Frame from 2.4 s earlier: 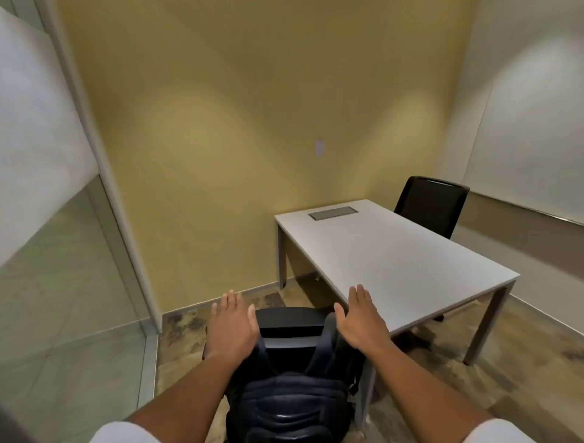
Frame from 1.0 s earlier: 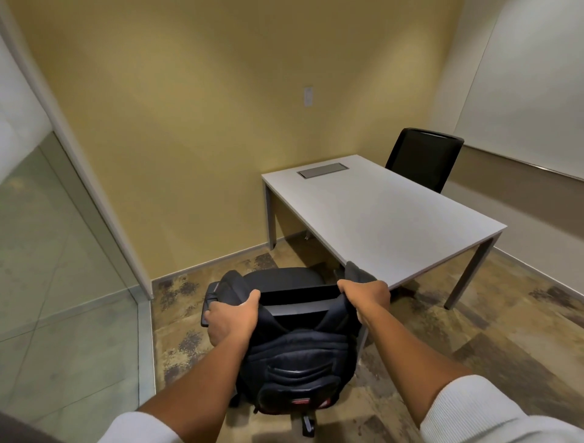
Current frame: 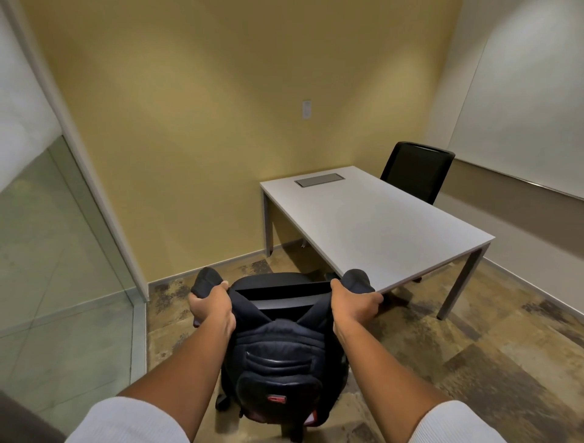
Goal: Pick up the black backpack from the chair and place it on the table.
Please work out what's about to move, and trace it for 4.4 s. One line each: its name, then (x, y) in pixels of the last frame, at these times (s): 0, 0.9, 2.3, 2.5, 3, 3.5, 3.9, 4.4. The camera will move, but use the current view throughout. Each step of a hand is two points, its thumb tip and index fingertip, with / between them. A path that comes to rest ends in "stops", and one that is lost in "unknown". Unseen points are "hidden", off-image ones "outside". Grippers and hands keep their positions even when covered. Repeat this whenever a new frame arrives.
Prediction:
black backpack with red logo: (283, 367) outside (115, 299) (99, 240) (107, 168) (150, 147) (182, 152) (200, 140)
left hand: (228, 283)/(206, 286) (189, 302)/(201, 324) outside outside (5, 47)/(24, 60) (91, 67)/(104, 78) (149, 97)/(154, 101) (192, 104)/(196, 107)
right hand: (333, 278)/(368, 291) (342, 272)/(360, 264) (224, 76)/(219, 125) (190, 48)/(187, 93) (177, 51)/(173, 78) (200, 63)/(199, 86) (224, 86)/(223, 102) (243, 101)/(239, 111)

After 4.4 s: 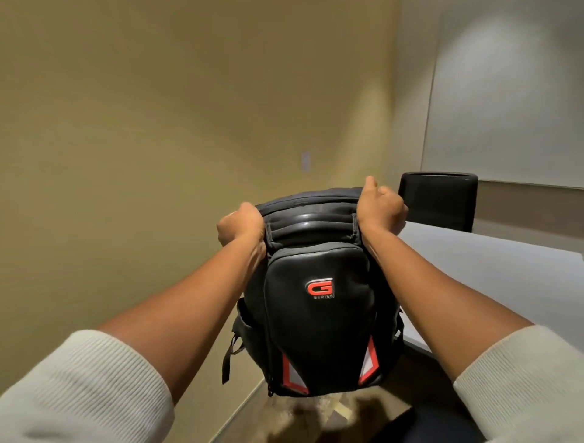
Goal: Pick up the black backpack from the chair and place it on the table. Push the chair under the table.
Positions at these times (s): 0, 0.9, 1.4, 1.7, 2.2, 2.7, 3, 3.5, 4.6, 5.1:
black backpack with red logo: (319, 297) (311, 244) (316, 231) (318, 229) (319, 224) (319, 233) (321, 231) (327, 232) stops
left hand: (244, 213)/(248, 215) (264, 179)/(263, 179) (278, 172)/(275, 173) (282, 173)/(287, 173) (292, 178)/(297, 181) (297, 190)/(299, 198) (299, 192)/(303, 198) (307, 193)/(313, 197) (393, 254)/(398, 247) (477, 277)/(480, 268)
right hand: (376, 182)/(366, 205) (333, 157)/(329, 169) (326, 151)/(331, 162) (322, 156)/(329, 163) (318, 161)/(323, 165) (322, 173)/(326, 176) (322, 173)/(330, 177) (328, 192)/(340, 188) (422, 258)/(444, 247) (517, 280)/(545, 268)

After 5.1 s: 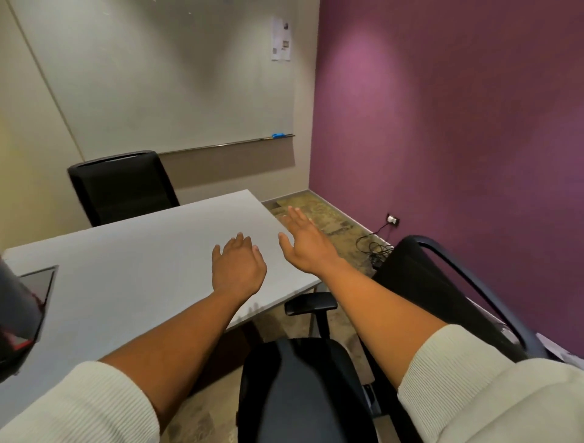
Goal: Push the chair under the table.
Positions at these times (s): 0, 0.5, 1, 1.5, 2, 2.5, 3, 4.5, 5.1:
black office chair: (365, 365) (365, 365) (365, 365) (365, 365) (365, 365) (365, 365) (365, 365) (352, 368) (326, 384)
left hand: (256, 247)/(248, 238) (348, 232)/(333, 221) (390, 233)/(368, 226) (368, 221)/(350, 218) (353, 237)/(333, 239) (423, 255)/(407, 269) (462, 274)/(445, 286) (460, 311)/(457, 323) (419, 343)/(412, 358)
right hand: (282, 233)/(286, 213) (373, 214)/(370, 197) (420, 215)/(409, 200) (384, 219)/(373, 210) (359, 236)/(341, 228) (419, 241)/(396, 238) (439, 244)/(415, 242) (403, 264)/(380, 262) (380, 276)/(357, 268)

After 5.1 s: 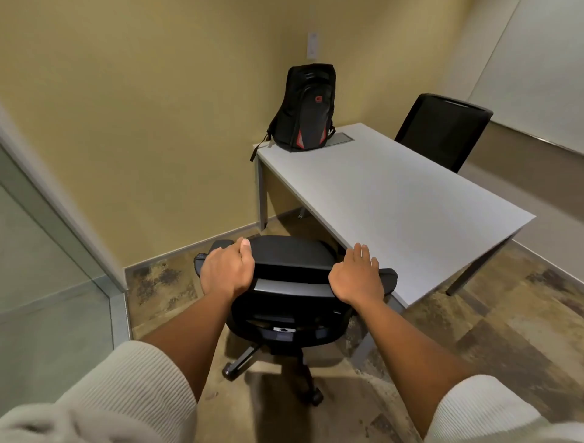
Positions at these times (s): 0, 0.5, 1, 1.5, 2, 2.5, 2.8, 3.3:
black office chair: (287, 300) (282, 285) (280, 259) (281, 240) (276, 223) (276, 212) (280, 207) (283, 201)
left hand: (242, 239)/(244, 257) (234, 216)/(239, 230) (241, 186)/(244, 192) (250, 165)/(252, 172) (252, 146)/(256, 152) (253, 134)/(260, 137) (258, 129)/(264, 132) (265, 126)/(271, 129)
right hand: (343, 263)/(353, 247) (329, 247)/(342, 235) (307, 220)/(318, 207) (304, 197)/(317, 194) (291, 178)/(307, 178) (284, 165)/(300, 167) (286, 158)/(301, 160) (291, 153)/(306, 155)

